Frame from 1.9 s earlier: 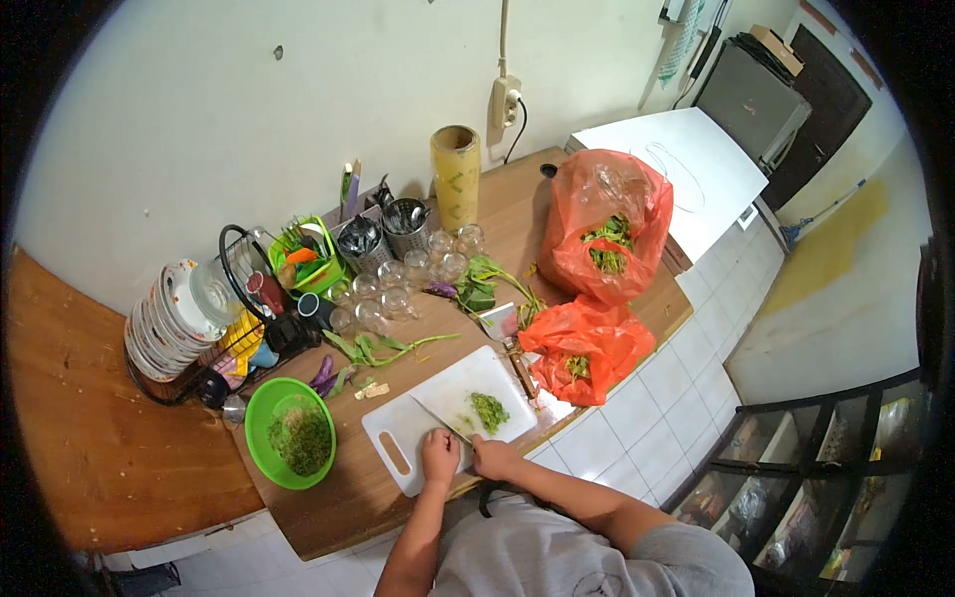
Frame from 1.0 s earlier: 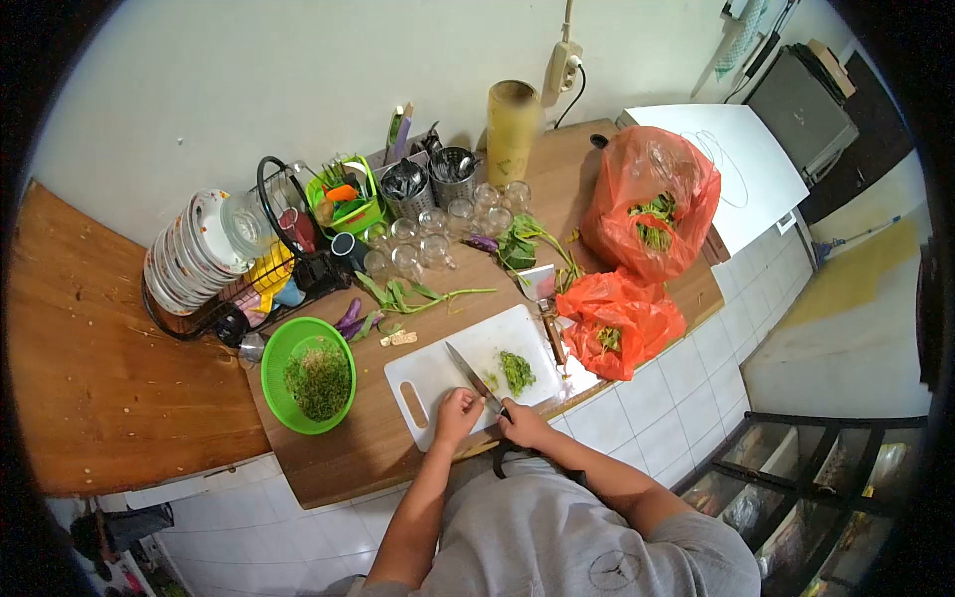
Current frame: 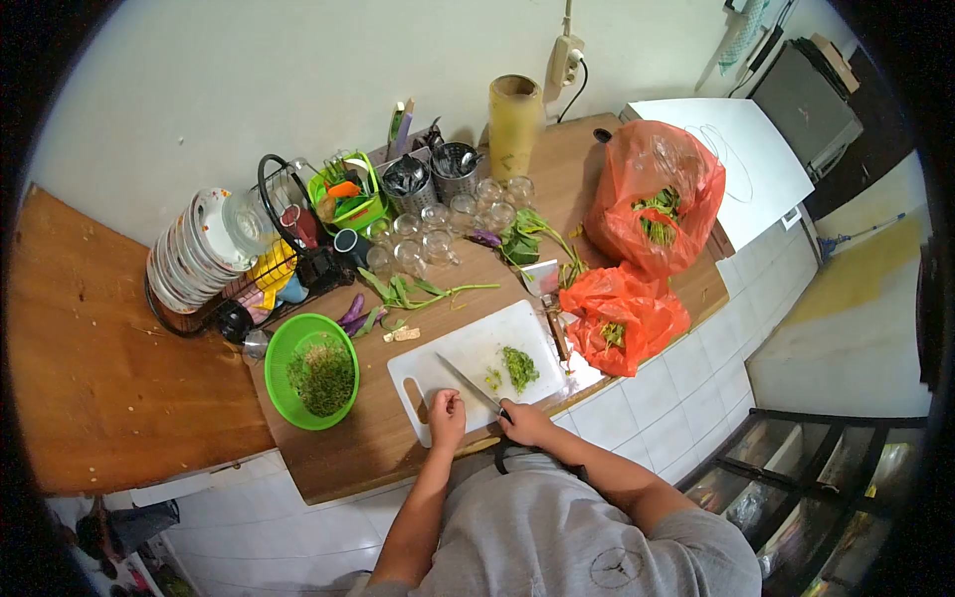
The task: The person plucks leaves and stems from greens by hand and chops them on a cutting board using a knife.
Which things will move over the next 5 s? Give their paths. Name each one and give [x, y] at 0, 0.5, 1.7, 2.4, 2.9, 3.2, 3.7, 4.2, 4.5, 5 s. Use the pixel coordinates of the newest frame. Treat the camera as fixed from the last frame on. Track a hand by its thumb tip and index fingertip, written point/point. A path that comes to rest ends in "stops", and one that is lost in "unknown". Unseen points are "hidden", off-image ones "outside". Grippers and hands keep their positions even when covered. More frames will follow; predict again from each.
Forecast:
kitchen knife with black handle: [477, 391] [504, 371] [492, 331] [507, 331] stops
long leafy green stem: [425, 296] [425, 296] [425, 296] [425, 296] [425, 296] [425, 296] [419, 300] [446, 315] [462, 335] [473, 339]
left hand: [458, 396]/[458, 395] [427, 422]/[423, 418] [399, 428]/[393, 429] [396, 442]/[392, 439] [394, 444]/[394, 442] [399, 420]/[400, 419] [420, 430]/[423, 430] [461, 383]/[463, 385] [490, 346]/[490, 349] [497, 358]/[497, 357]
right hand: [499, 419]/[505, 410] [522, 403]/[530, 395] [520, 341]/[513, 325] [444, 415]/[440, 393] [433, 450]/[432, 433] [431, 402]/[433, 391] [474, 291]/[468, 283] [499, 339]/[495, 337] [514, 372]/[511, 367] [508, 359]/[504, 356]

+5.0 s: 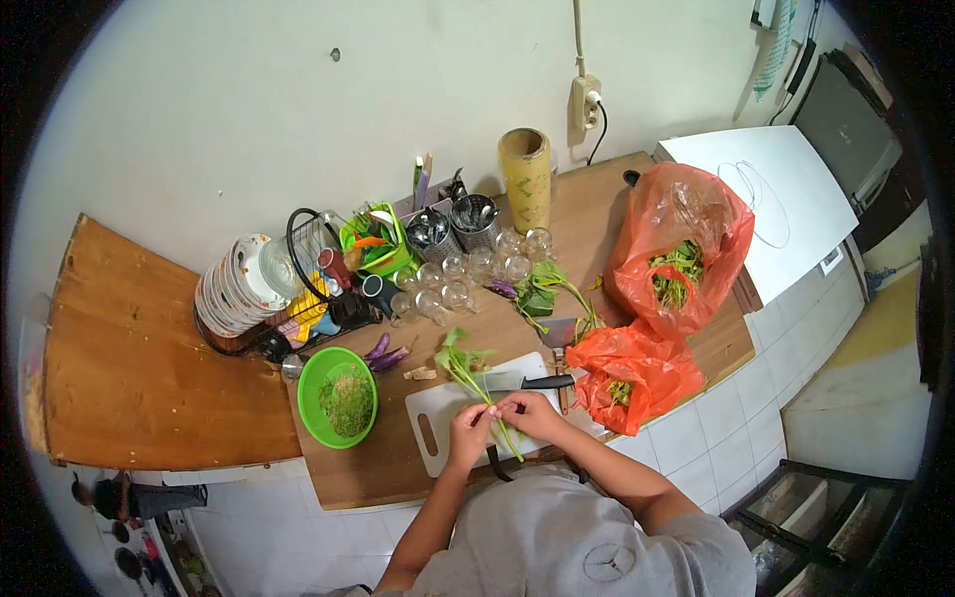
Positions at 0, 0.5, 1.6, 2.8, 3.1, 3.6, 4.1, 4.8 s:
long leafy green stem: [476, 388] [487, 384] [457, 394] [420, 452] [421, 450] [417, 461] [416, 447] [414, 447]
left hand: [492, 409]/[494, 408] [500, 412]/[502, 408] [483, 431]/[480, 425] [430, 477]/[425, 475] [424, 486]/[420, 482] [414, 496]/[410, 491] [406, 485]/[401, 479] [387, 476]/[386, 465]
right hand: [500, 413]/[497, 409] [508, 410]/[506, 410] [490, 424]/[491, 422] [467, 521]/[473, 520] [450, 504]/[454, 504] [414, 479]/[418, 475] [407, 466]/[410, 468] [425, 442]/[427, 441]

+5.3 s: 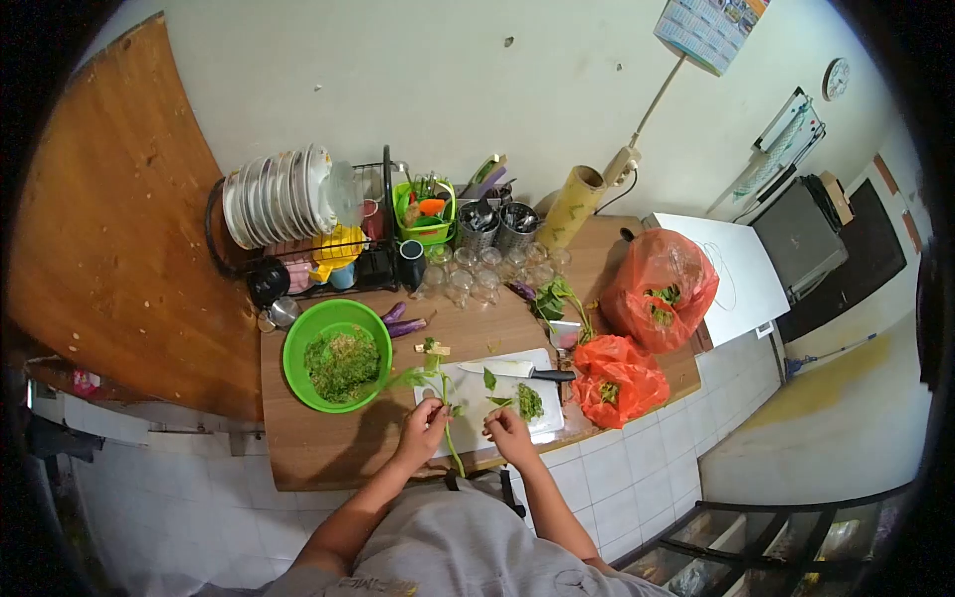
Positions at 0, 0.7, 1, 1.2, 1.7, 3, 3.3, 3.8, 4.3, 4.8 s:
long leafy green stem: [439, 397] [460, 399] [451, 414] [452, 429] [467, 419] [493, 309] stops
narrow green leaf: [489, 379] [544, 387] [527, 373] [508, 347] [498, 354] [462, 364] [461, 368] [466, 409] [475, 404] [475, 404]
small green leaf: [500, 401] hidden hidden hidden [543, 382] hidden hidden [474, 355] stops
left hand: [446, 412]/[446, 412] [495, 392]/[497, 388] [483, 400]/[482, 395] [479, 418]/[477, 413] [500, 404]/[492, 400] [457, 477]/[458, 477] [451, 474]/[454, 476] [435, 430]/[436, 430] [454, 436]/[448, 434] [448, 441]/[445, 439]
right hand: [490, 417]/[490, 419] [542, 407]/[543, 409] [534, 390]/[535, 394] [526, 368]/[527, 367] [536, 408]/[530, 406] [475, 376]/[473, 364] [480, 383]/[480, 379] [472, 425]/[469, 417] [481, 431]/[478, 429] [473, 375]/[478, 359]

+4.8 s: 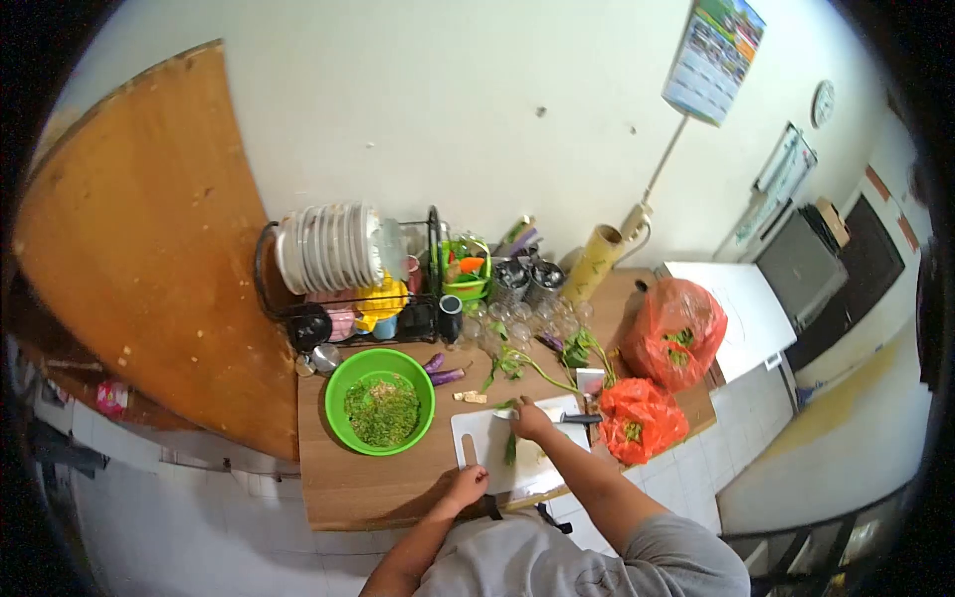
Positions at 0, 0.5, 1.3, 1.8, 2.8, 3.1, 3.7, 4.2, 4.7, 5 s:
narrow green leaf: [510, 448] [510, 448] [511, 445] [503, 450] [509, 450] [508, 449] [511, 448] [513, 442] [511, 463] [509, 477]
small green leaf: [509, 404] [516, 405] [544, 395] [526, 400] [551, 444] [551, 445] [551, 449] [560, 444] hidden hidden
left hand: [489, 480]/[486, 479] [495, 476]/[491, 474] [515, 468]/[508, 472] [526, 463]/[521, 467] [525, 466]/[522, 467] [525, 467]/[521, 467] [523, 461]/[520, 466] [522, 450]/[515, 450] [522, 468]/[520, 467] [507, 481]/[504, 478]
right hand: [511, 419]/[514, 404] [518, 418]/[524, 414] [544, 410]/[545, 404] [533, 417]/[533, 419] [542, 460]/[544, 466] [541, 463]/[545, 470] [545, 470]/[549, 474] [553, 466]/[555, 471] [540, 454]/[538, 445] [517, 484]/[517, 479]

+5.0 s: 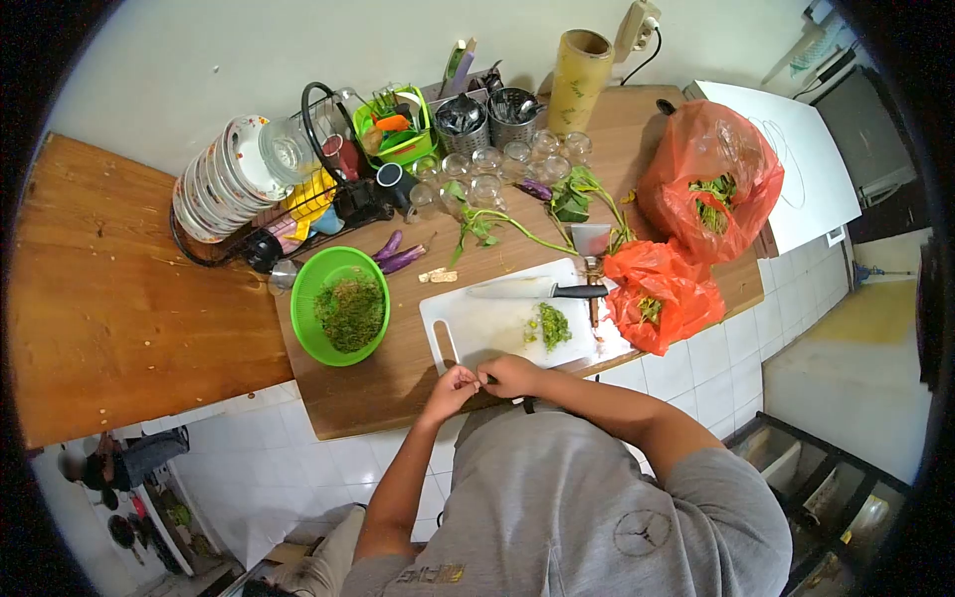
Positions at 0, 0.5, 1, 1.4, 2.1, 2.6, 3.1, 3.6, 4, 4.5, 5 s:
narrow green leaf: [479, 379] [467, 384] [472, 365] [474, 357] [479, 354] [482, 356] [481, 359] [479, 361] [481, 358] [482, 360] [489, 360]
left hand: [479, 382]/[475, 379] [463, 389]/[462, 380] [462, 373]/[464, 366] [463, 368]/[463, 366] [471, 365]/[469, 362] [472, 360]/[470, 358] [474, 364]/[471, 360] [476, 373]/[472, 360] [477, 367]/[472, 357] [477, 371]/[477, 357] [484, 366]/[487, 360]
right hand: [486, 389]/[487, 383] [476, 385]/[476, 376] [487, 368]/[487, 363] [493, 365]/[491, 358] [493, 363]/[492, 357] [494, 358]/[495, 355] [489, 360]/[487, 362] [490, 365]/[483, 364] [493, 360]/[485, 360] [486, 369]/[485, 366] [496, 365]/[493, 357]

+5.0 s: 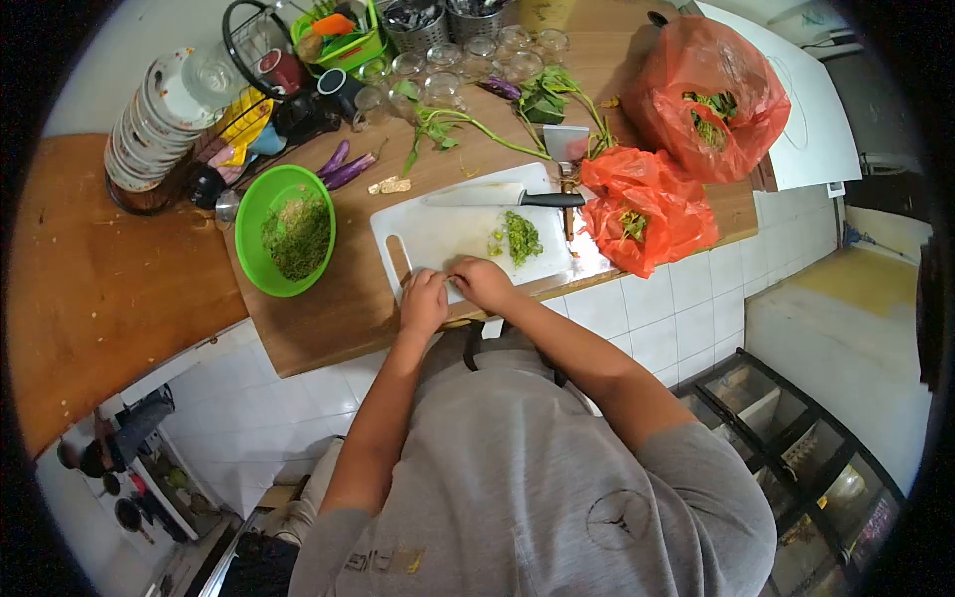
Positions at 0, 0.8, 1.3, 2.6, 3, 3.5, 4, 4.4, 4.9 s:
kitchen knife with black handle: [507, 197] [507, 197] [507, 197] [507, 197] [507, 197] [507, 197] [504, 195] [488, 227] [479, 268]
right hand: [456, 283]/[452, 274] [468, 283]/[466, 277] [462, 280]/[461, 274] [454, 275]/[455, 268] [457, 274]/[455, 270] [462, 266]/[470, 264] [537, 217]/[533, 195] [521, 255]/[527, 241] [496, 305]/[508, 302]

